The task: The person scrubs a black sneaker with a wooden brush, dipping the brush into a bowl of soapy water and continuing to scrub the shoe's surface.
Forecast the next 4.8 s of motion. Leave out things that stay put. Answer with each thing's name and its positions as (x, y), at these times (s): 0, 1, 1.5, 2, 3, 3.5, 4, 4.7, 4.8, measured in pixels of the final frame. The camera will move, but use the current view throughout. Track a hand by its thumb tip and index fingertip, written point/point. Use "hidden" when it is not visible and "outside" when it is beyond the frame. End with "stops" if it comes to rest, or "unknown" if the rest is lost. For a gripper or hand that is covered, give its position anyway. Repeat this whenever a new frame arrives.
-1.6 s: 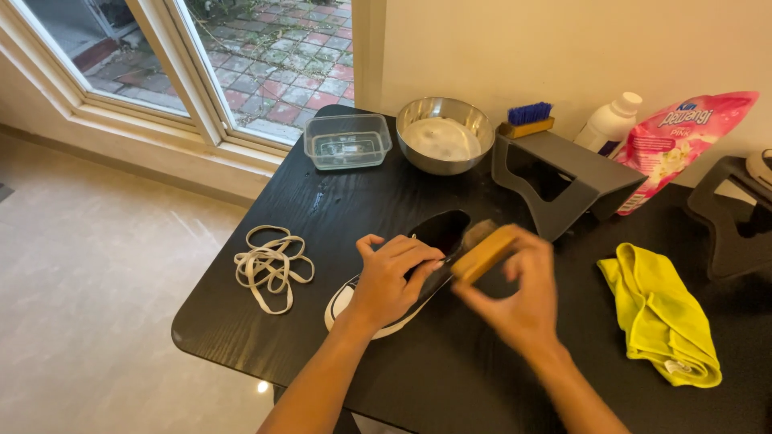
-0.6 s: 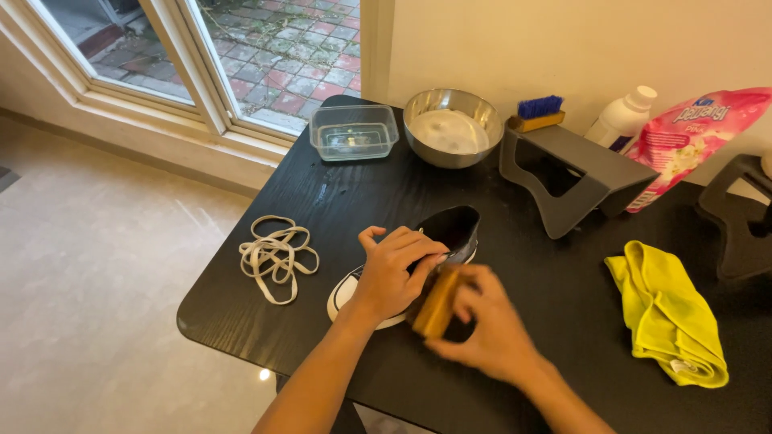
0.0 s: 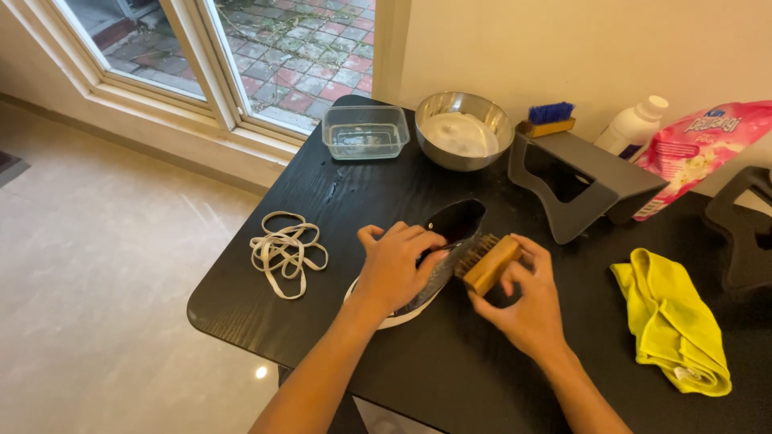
wooden brush with brown bristles: (489, 263) (449, 286) (472, 262) (447, 292) (453, 296) (474, 265) (451, 297) (337, 416) (344, 416)
right hand: (475, 295)/(509, 300) (443, 330)/(480, 321) (464, 293)/(497, 306) (450, 324)/(487, 330) (453, 333)/(492, 327) (470, 299)/(507, 307) (450, 328)/(486, 326) outside/(369, 401) outside/(373, 395)

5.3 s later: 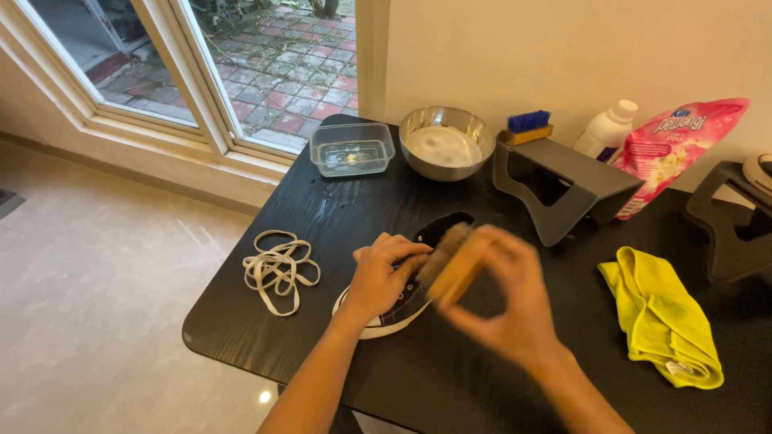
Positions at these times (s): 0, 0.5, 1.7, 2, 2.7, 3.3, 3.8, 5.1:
wooden brush with brown bristles: (454, 265) (463, 266) (362, 116) (330, 140) (346, 148) (385, 94) (448, 102) (490, 269)
black sneaker with white toe cap: (413, 280) (418, 277) (399, 277) (384, 278) (384, 283) (400, 277) (405, 276) (411, 281)
left hand: (423, 257)/(432, 255) (428, 254)/(432, 252) (378, 330)/(368, 292) (372, 317)/(363, 280) (372, 323)/(364, 283) (372, 329)/(366, 291) (374, 331)/(365, 293) (380, 333)/(368, 298)
right hand: (442, 302)/(472, 243) (443, 298)/(480, 254) (347, 129)/(383, 102) (321, 145)/(352, 114) (337, 147)/(369, 129) (384, 69)/(404, 87) (466, 82)/(462, 102) (476, 303)/(522, 285)

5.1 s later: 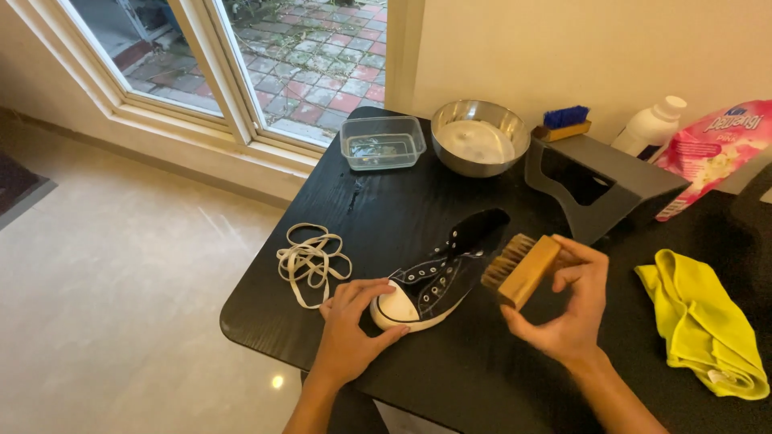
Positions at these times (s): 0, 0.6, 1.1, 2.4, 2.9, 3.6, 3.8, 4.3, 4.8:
wooden brush with brown bristles: (522, 269) (520, 262) (459, 292) (500, 248) (493, 254) (506, 240) (490, 253) (494, 252) (450, 282)
left hand: (407, 328)/(395, 293) (463, 259)/(464, 248) (466, 239)/(467, 247) (465, 243)/(476, 240) (467, 242)/(478, 241) (460, 239)/(470, 238) stops
right hand: (507, 303)/(555, 286) (499, 290)/(556, 291) (450, 329)/(485, 314) (481, 281)/(536, 277) (476, 291)/(533, 281) (487, 270)/(545, 271) (470, 290)/(527, 284) (478, 285)/(520, 289) (434, 318)/(472, 308)

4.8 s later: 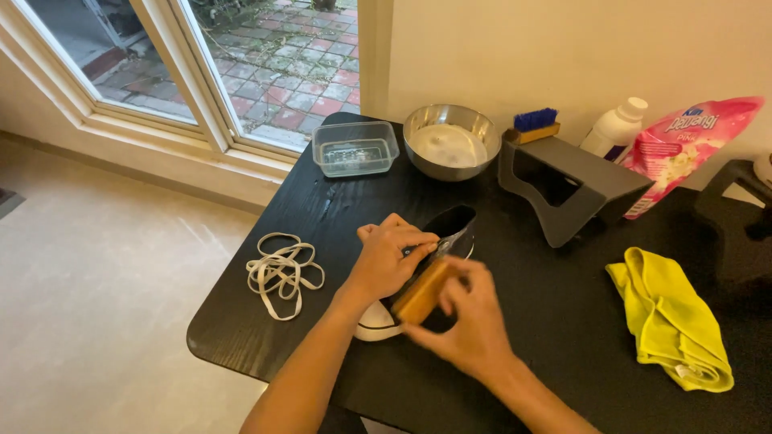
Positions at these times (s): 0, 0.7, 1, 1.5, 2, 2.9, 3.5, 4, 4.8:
wooden brush with brown bristles: (423, 291) (457, 264) (465, 258) (431, 284) (422, 288) (439, 270) (421, 300) (427, 297) (438, 285)
left hand: (432, 246)/(441, 246) (435, 245)/(443, 244) (432, 243)/(440, 244) (433, 243)/(442, 243) (425, 240)/(434, 241) (424, 240)/(429, 234) (421, 234)/(430, 238) (422, 237)/(430, 237) (423, 244)/(433, 239)
right hand: (408, 327)/(446, 315) (440, 294)/(485, 291) (446, 287)/(496, 284) (411, 309)/(459, 306) (409, 319)/(447, 306) (425, 308)/(434, 263) (429, 316)/(425, 283) (435, 318)/(435, 285) (452, 295)/(451, 271)

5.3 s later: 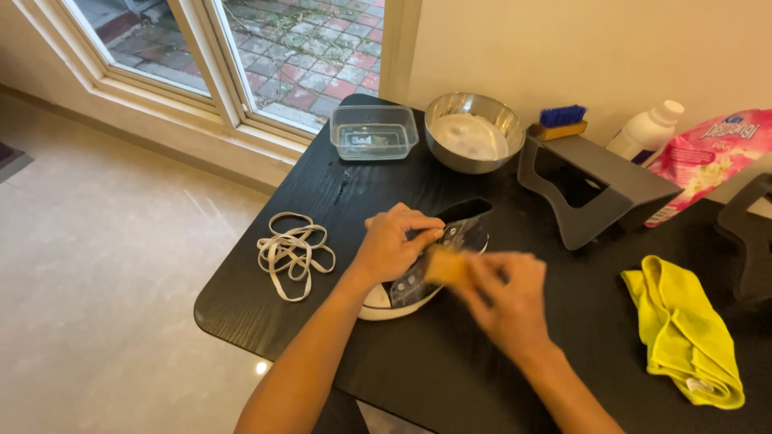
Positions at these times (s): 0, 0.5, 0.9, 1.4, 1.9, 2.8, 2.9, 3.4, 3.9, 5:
wooden brush with brown bristles: (446, 266) (488, 249) (487, 232) (496, 245) (523, 235) (523, 241) (513, 243) (491, 264) (504, 247) (523, 241)
black sneaker with white toe cap: (423, 263) (428, 261) (430, 267) (434, 266) (438, 267) (442, 270) (441, 270) (434, 270) stops
left hand: (438, 230)/(448, 226) (442, 232)/(452, 228) (449, 240)/(459, 235) (448, 242)/(455, 239) (447, 249)/(452, 252) (448, 248)/(451, 252) stops
right hand: (459, 287)/(467, 263) (501, 267)/(509, 240) (494, 253)/(508, 220) (480, 273)/(503, 228) (500, 265)/(536, 227) (501, 271)/(538, 236) (493, 273)/(531, 235) (481, 310)/(507, 254) (486, 281)/(545, 258) (499, 270)/(547, 260)

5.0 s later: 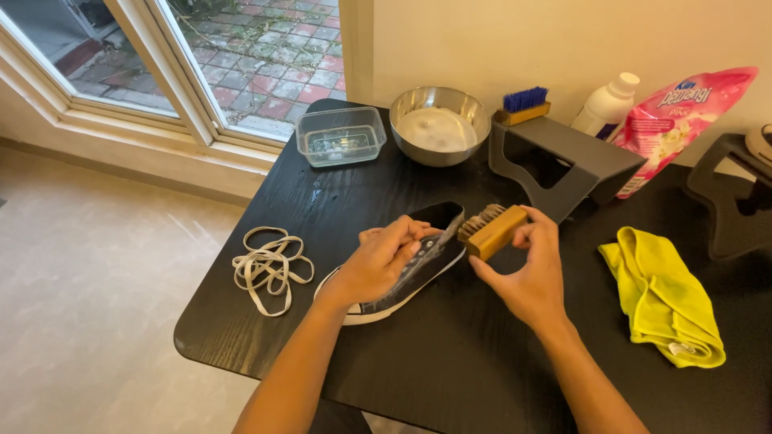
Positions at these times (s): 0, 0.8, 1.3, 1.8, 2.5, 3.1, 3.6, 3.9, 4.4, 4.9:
wooden brush with brown bristles: (493, 230) (458, 253) (459, 255) (484, 232) (461, 241) (439, 260) (489, 227) (488, 229) (450, 257) (481, 229)
right hand: (474, 261)/(518, 247) (443, 292)/(489, 267) (453, 292)/(496, 264) (465, 264)/(510, 253) (446, 276)/(488, 257) (434, 300)/(473, 270) (470, 257)/(520, 252) (467, 258)/(516, 252) (440, 296)/(480, 274) (463, 260)/(510, 251)

